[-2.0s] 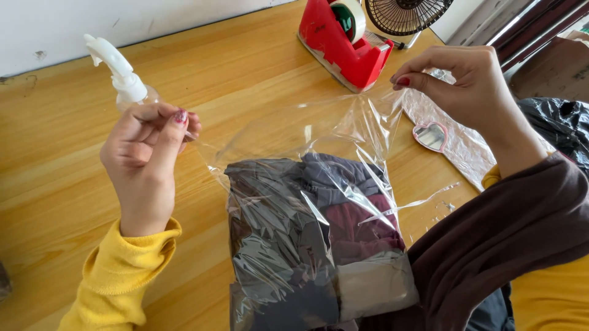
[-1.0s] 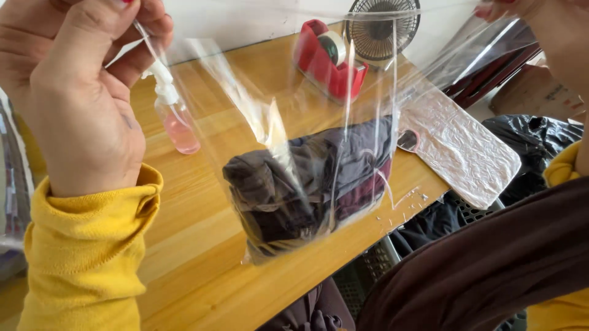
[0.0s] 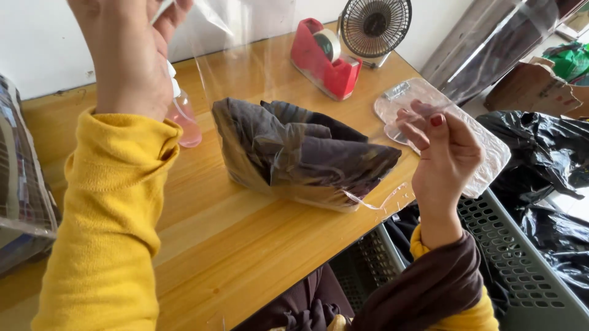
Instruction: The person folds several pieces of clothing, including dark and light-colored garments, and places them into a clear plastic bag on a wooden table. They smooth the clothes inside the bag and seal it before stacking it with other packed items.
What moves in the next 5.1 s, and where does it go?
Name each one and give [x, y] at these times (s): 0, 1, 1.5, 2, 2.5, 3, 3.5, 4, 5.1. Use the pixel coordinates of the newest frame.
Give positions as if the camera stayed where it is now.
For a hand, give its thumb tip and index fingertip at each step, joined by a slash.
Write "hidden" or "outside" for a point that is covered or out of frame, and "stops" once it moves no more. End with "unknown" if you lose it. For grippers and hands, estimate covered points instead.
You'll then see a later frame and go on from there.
right hand: [437, 120]/[429, 113] [473, 125]/[454, 118] [486, 129]/[473, 118] [429, 144]/[419, 135] [404, 153]/[401, 138] [406, 155]/[397, 132] [417, 146]/[407, 130] [398, 203]/[399, 157] [487, 187]/[415, 194]

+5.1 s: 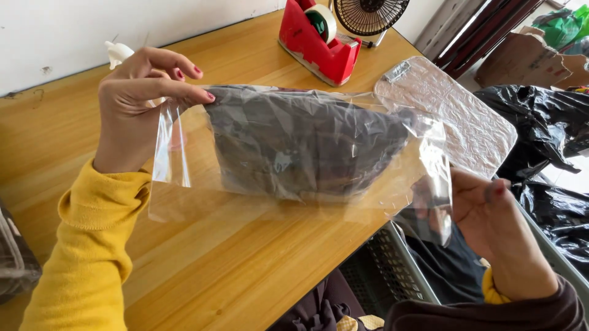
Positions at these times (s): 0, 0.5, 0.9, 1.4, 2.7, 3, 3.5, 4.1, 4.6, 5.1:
clear plastic bag of folded clothes: [302, 145] [301, 151] [310, 158] [299, 152] [302, 150] [300, 146] [303, 141] [306, 144] [301, 142] [303, 136]
left hand: [206, 99]/[205, 92] [207, 105]/[199, 97] [185, 92]/[180, 81] [202, 114]/[205, 103] [193, 121]/[200, 122] [191, 113]/[199, 111] [193, 110]/[195, 115] [191, 101]/[196, 114] [158, 116]/[170, 77] [207, 153]/[210, 127]
right hand: [503, 184]/[424, 191] [483, 182]/[461, 177] [495, 187]/[484, 131] [432, 169]/[419, 134] [421, 145]/[418, 154] [420, 139]/[415, 151] [431, 137]/[426, 131] [400, 186]/[394, 181] [396, 183]/[392, 176] [400, 172]/[395, 167]

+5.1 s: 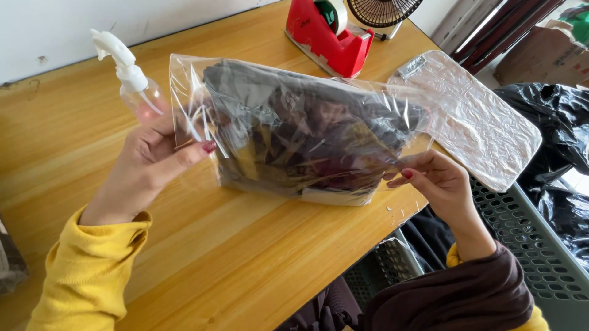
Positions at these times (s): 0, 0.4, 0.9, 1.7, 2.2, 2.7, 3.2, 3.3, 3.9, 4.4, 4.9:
clear plastic bag of folded clothes: [304, 133] [304, 136] [303, 147] [314, 182] [311, 185] [308, 172] [308, 189] [308, 189] [334, 177] [311, 187] [303, 184]
left hand: [200, 151]/[204, 123] [194, 150]/[187, 141] [208, 162]/[210, 153] [229, 180]/[242, 173] [295, 168]/[273, 116] [317, 187]/[289, 131] [204, 230]/[217, 195] [206, 255]/[218, 222] [190, 137]/[199, 122] [294, 178]/[271, 139] [207, 198]/[202, 159]
right hand: [409, 173]/[405, 167] [403, 172]/[400, 168] [400, 176]/[402, 168] [392, 180]/[387, 165] [391, 173]/[410, 128] [333, 185]/[365, 149] [404, 248]/[414, 219] [394, 258]/[406, 236] [489, 131]/[481, 126] [355, 178]/[355, 146] [389, 209]/[389, 173]

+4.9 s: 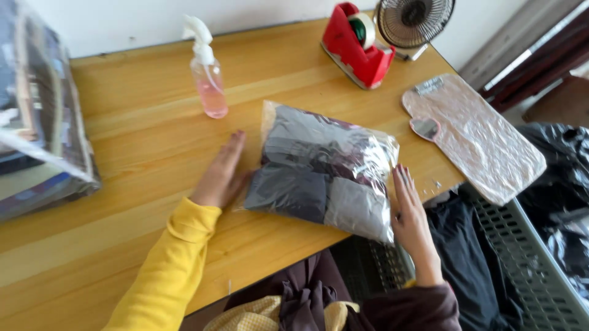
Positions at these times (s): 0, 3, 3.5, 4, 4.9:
clear plastic bag of folded clothes: [322, 170] hidden hidden hidden outside
right hand: [393, 202]/[397, 169] [274, 218]/[257, 214] [274, 219]/[257, 215] [272, 217]/[255, 213] [274, 225]/[257, 217]

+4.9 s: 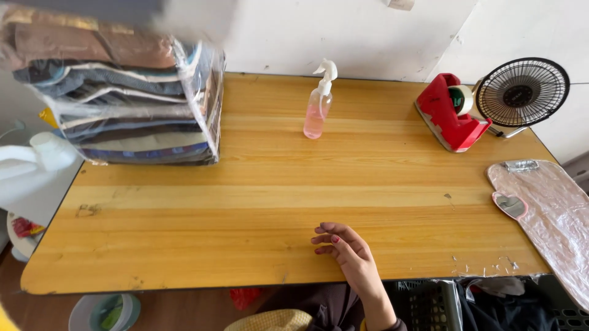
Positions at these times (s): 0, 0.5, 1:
right hand: [336, 236]/[323, 224] [333, 244]/[320, 237] [361, 221]/[350, 211]

